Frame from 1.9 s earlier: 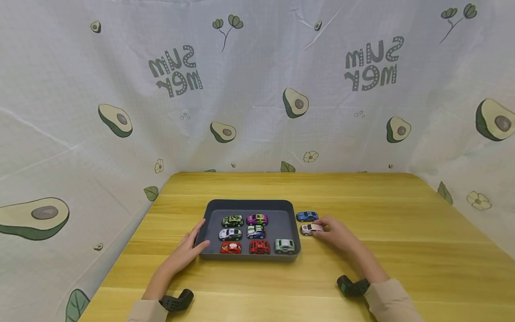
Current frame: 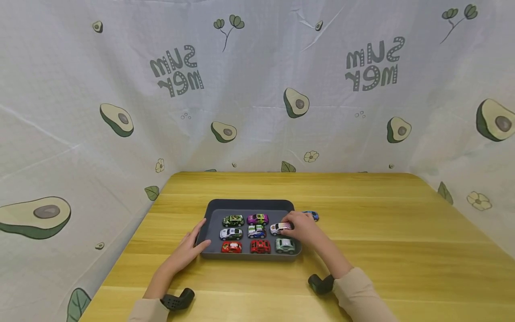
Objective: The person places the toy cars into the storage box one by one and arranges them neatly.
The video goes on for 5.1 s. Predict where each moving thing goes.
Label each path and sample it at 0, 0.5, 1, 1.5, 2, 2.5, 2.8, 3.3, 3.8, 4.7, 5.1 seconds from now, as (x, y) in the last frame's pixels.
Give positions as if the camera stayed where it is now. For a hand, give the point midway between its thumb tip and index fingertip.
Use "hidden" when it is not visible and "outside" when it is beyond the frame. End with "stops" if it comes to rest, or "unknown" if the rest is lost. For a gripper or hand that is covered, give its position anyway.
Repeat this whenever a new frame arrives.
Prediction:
blue toy car: (309, 216) (309, 216) (309, 216) (309, 216) (309, 216) (307, 216) (308, 216) (309, 209) (300, 204) (282, 214) (282, 217)
right hand: (292, 231) (292, 233) (294, 224) (312, 208) (320, 212) (319, 216) (320, 217) (321, 212) (311, 207) (293, 216) (292, 219)

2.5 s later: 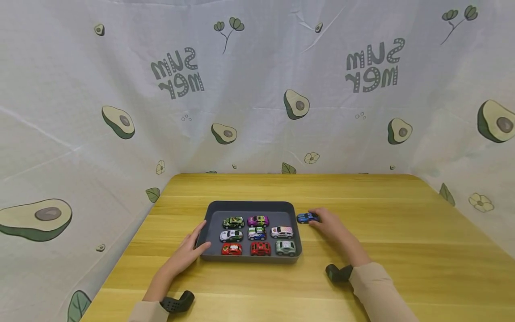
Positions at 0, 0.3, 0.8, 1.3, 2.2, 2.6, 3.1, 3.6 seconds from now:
blue toy car: (307, 217) (309, 218) (309, 211) (300, 206) (282, 215) (282, 219) stops
right hand: (319, 218) (320, 219) (322, 213) (311, 209) (293, 217) (292, 220) (292, 221) (292, 215)

